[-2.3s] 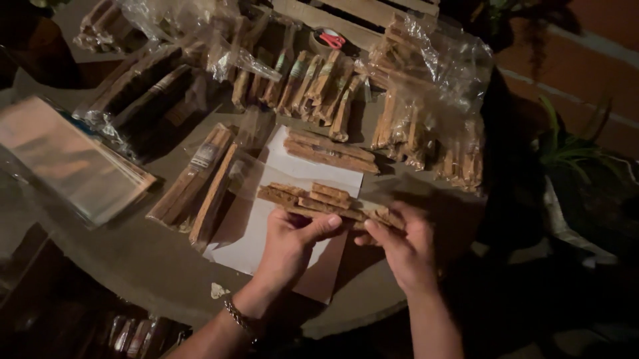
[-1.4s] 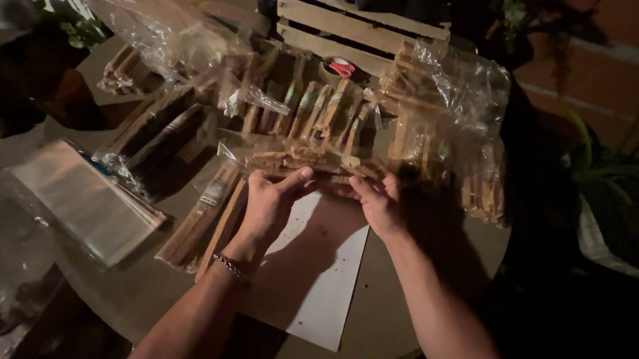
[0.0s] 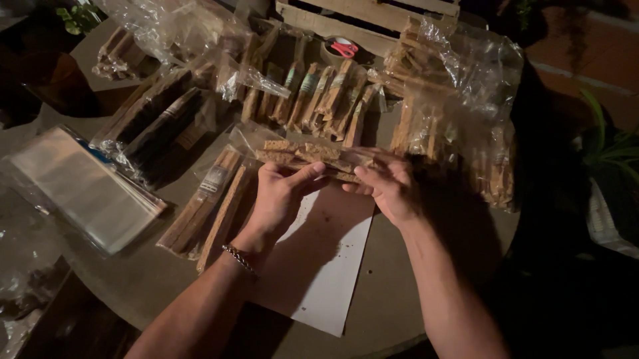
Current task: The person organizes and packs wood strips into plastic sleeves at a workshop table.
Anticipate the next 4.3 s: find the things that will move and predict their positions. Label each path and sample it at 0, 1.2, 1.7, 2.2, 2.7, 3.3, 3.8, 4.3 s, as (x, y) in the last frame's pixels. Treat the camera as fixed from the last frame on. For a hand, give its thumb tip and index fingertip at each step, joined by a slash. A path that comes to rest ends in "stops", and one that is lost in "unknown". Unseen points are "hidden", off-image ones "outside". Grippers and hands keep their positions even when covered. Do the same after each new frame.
clear plastic sleeve of short and long wood strips: (315, 163) (321, 278) stops
left hand: (328, 163)/(324, 163) (273, 293)/(263, 269) (235, 295)/(221, 270) (254, 329)/(264, 306) (216, 308)/(205, 282) (245, 311)/(230, 268) (218, 301)/(216, 266) (228, 310)/(201, 265)
right hand: (355, 165)/(351, 157) (352, 287)/(343, 263) (402, 274)/(406, 255) (373, 282)/(369, 271) (376, 272)/(376, 261) stops

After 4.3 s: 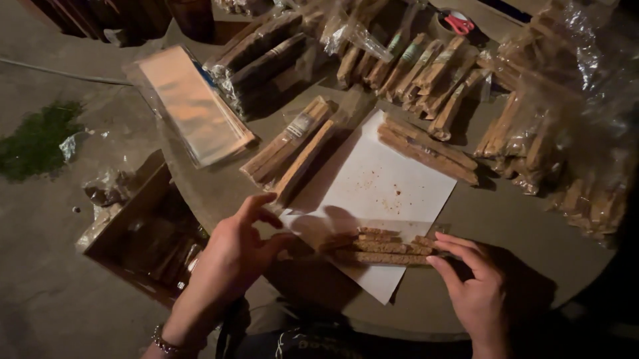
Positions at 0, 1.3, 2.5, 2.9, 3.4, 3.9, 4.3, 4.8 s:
left hand: (293, 241)/(276, 196) (268, 247)/(265, 218) (358, 273)/(359, 256) (361, 273)/(371, 245) (314, 270)/(323, 261) (312, 262)/(324, 251) (325, 254)/(320, 262) (319, 262)/(336, 254)
right hand: (432, 256)/(434, 246) (430, 255)/(429, 254) (434, 264)/(439, 260) (435, 268)/(441, 253) (390, 269)/(380, 263) (386, 273)/(386, 258) (385, 276)/(386, 256) (408, 276)/(414, 264)

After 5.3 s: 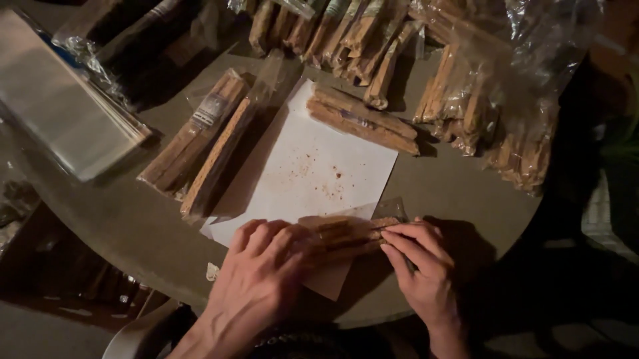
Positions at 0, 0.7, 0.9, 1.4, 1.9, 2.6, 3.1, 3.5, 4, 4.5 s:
clear plastic sleeve of short and long wood strips: (332, 241) (338, 237) (341, 235) (348, 232) (348, 229) (336, 228) (338, 229) stops
left hand: (299, 258)/(311, 245) (322, 257)/(324, 231) (310, 252)/(331, 229) (311, 258)/(335, 229) (314, 255)/(334, 222) (315, 236)/(330, 213) (301, 238)/(338, 198) (325, 241)/(347, 201) (337, 239)/(361, 201) (327, 240)/(347, 198)
right hand: (383, 244)/(382, 233) (382, 244)/(383, 231) (383, 244)/(390, 227) (388, 239)/(408, 214) (389, 239)/(407, 214) (354, 223)/(363, 207) (360, 223)/(365, 218) (363, 224)/(362, 224) (359, 226)/(358, 226) (355, 225)/(356, 225)

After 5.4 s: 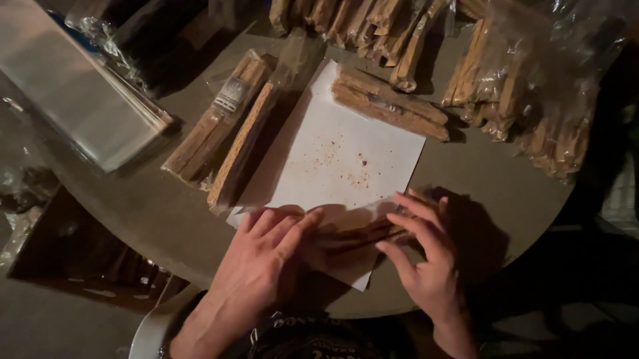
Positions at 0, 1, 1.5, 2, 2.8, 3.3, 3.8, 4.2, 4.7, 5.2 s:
clear plastic sleeve of short and long wood strips: (352, 233) (372, 234) (385, 226) (385, 225) (382, 229) (380, 229) (376, 226) stops
left hand: (299, 246)/(321, 206) (328, 243)/(356, 207) (357, 255)/(379, 199) (356, 238)/(376, 220) (346, 246)/(362, 218) (331, 234)/(347, 217) (345, 239)/(333, 226) (340, 244)/(336, 232) (335, 236)/(329, 230) (358, 242)/(335, 229)
right hand: (380, 242)/(390, 220) (445, 246)/(479, 211) (433, 244)/(453, 215) (436, 244)/(451, 220) (380, 245)/(378, 252) (377, 251)/(355, 231) (375, 241)/(375, 246) (376, 253)/(373, 207) (378, 251)/(395, 203) (368, 258)/(376, 213)

